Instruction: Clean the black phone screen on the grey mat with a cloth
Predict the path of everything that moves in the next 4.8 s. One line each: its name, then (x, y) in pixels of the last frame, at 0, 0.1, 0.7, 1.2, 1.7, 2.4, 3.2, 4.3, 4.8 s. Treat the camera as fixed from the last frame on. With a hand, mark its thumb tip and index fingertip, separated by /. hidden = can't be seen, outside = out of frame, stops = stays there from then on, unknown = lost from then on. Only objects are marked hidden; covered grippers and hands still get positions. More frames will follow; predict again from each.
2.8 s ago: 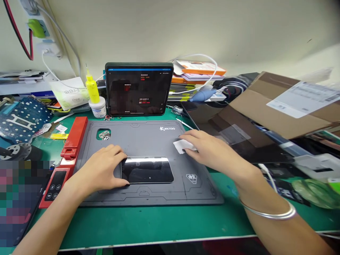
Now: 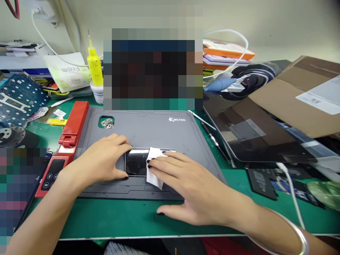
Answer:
white cleaning cloth: (155, 167) (149, 169) (138, 169) (135, 167) (160, 170) (179, 169) (181, 173) (169, 170) (166, 172)
right hand: (156, 208)/(148, 174) (153, 214)/(143, 177) (143, 214)/(131, 178) (140, 212)/(127, 178) (164, 206)/(153, 177) (185, 203)/(174, 174) (187, 224)/(174, 179) (173, 215)/(161, 174) (171, 217)/(160, 177)

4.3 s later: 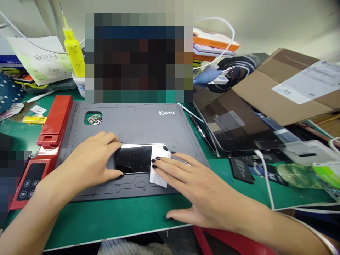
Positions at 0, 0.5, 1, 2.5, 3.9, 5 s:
white cleaning cloth: (159, 166) (156, 168) (143, 170) (135, 172) (123, 156) (125, 171)
left hand: (119, 169)/(120, 150) (118, 170)/(120, 150) (117, 171)/(120, 150) (116, 169)/(120, 150) (116, 171)/(104, 157) (109, 176)/(103, 158)
right hand: (163, 210)/(152, 171) (162, 213)/(150, 174) (154, 220)/(139, 178) (144, 220)/(131, 176) (129, 196)/(120, 163) (134, 221)/(120, 177)

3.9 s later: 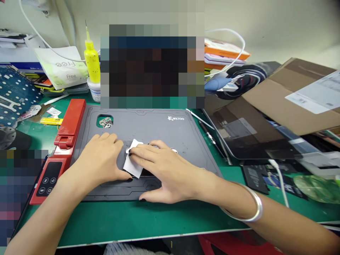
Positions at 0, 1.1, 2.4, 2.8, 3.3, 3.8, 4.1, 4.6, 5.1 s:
white cleaning cloth: (134, 158) (136, 173) (173, 165) (175, 169) (176, 165) (176, 163) (177, 162) (178, 163) (167, 174)
left hand: (126, 173)/(115, 158) (120, 177)/(114, 159) (129, 172)/(122, 150) stops
right hand: (140, 198)/(131, 164) (145, 224)/(131, 179) (174, 201)/(169, 163) (176, 205)/(171, 167) (176, 201)/(172, 164) (177, 200)/(173, 166) (177, 198)/(174, 168) (173, 197)/(174, 166) (164, 213)/(162, 176)

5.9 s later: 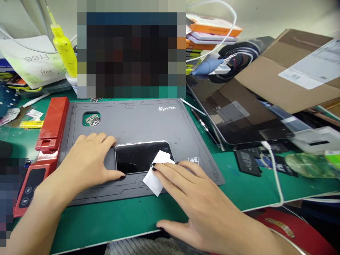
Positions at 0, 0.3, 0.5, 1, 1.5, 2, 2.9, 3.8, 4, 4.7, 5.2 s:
white cleaning cloth: (157, 173) (155, 173) (156, 174) (164, 161) (165, 150) (207, 107) stops
clear glass screen protector: (142, 157) (142, 157) (142, 157) (142, 157) (142, 157) (142, 157) (147, 156) (148, 156) (148, 156) (149, 156) (135, 131)
left hand: (120, 170)/(113, 148) (120, 171)/(112, 148) (120, 171)/(113, 148) (120, 170)/(113, 148) (119, 170)/(112, 148) (119, 171)/(114, 149) (135, 170)/(129, 149) (136, 171)/(130, 150) (136, 171)/(129, 150) (137, 171)/(129, 151) (121, 150)/(111, 130)
right hand: (154, 215)/(151, 174) (155, 216)/(151, 176) (154, 216)/(150, 176) (167, 190)/(160, 164) (171, 164)/(162, 158) (183, 129)/(171, 119) (179, 143)/(170, 144) (181, 134)/(181, 141) (182, 133)/(183, 138) (187, 128)/(185, 135) (191, 126)/(185, 132)

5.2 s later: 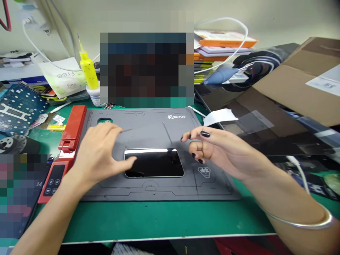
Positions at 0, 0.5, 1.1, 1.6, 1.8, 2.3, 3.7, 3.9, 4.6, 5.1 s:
white cleaning cloth: (219, 117) (219, 117) (219, 117) (219, 117) (219, 117) (219, 117) (219, 117) (210, 121) (178, 130) (161, 161)
clear glass screen protector: (144, 136) (110, 125) (107, 126) (105, 127) stops
yellow needle-tip squeeze bottle: (89, 71) (89, 71) (89, 71) (89, 71) (89, 71) (105, 83) (85, 70) (85, 68) (89, 71) (89, 71)
left hand: (130, 153)/(122, 134) (110, 135)/(96, 129) (109, 135)/(92, 132) (94, 123)/(96, 134) (90, 92)/(87, 109) (102, 93)/(101, 83) (91, 82)/(80, 72) (93, 87)/(87, 80) (127, 172)/(129, 145) (125, 178)/(128, 152)
right hand: (198, 134)/(194, 140) (183, 148)/(182, 152) (181, 147)/(182, 153) (179, 139)/(195, 151) (175, 142)/(195, 150) (177, 139)/(197, 146) (176, 140)/(194, 150) (210, 121)/(210, 121) (199, 134)/(191, 138) (176, 184)/(160, 171)

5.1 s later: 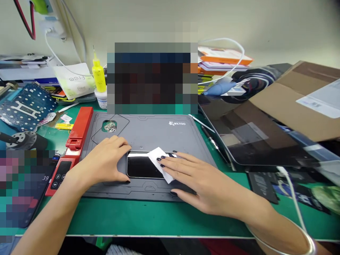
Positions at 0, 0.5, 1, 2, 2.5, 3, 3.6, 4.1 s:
white cleaning cloth: (161, 164) (156, 160) (168, 165) (131, 162) (132, 166) (131, 167) (137, 161) (138, 159)
left hand: (127, 177)/(131, 153) (128, 177)/(131, 154) (126, 175)/(130, 155) (125, 181)/(131, 146) (126, 179)/(130, 145) (127, 178)/(131, 146) (128, 180)/(131, 144) (128, 173)/(132, 151)
right hand: (175, 185)/(161, 172) (164, 192)/(156, 168) (161, 197)/(159, 171) (140, 209)/(131, 166) (140, 215)/(132, 167) (136, 218)/(130, 169) (134, 215)/(135, 167) (137, 211)/(140, 166)

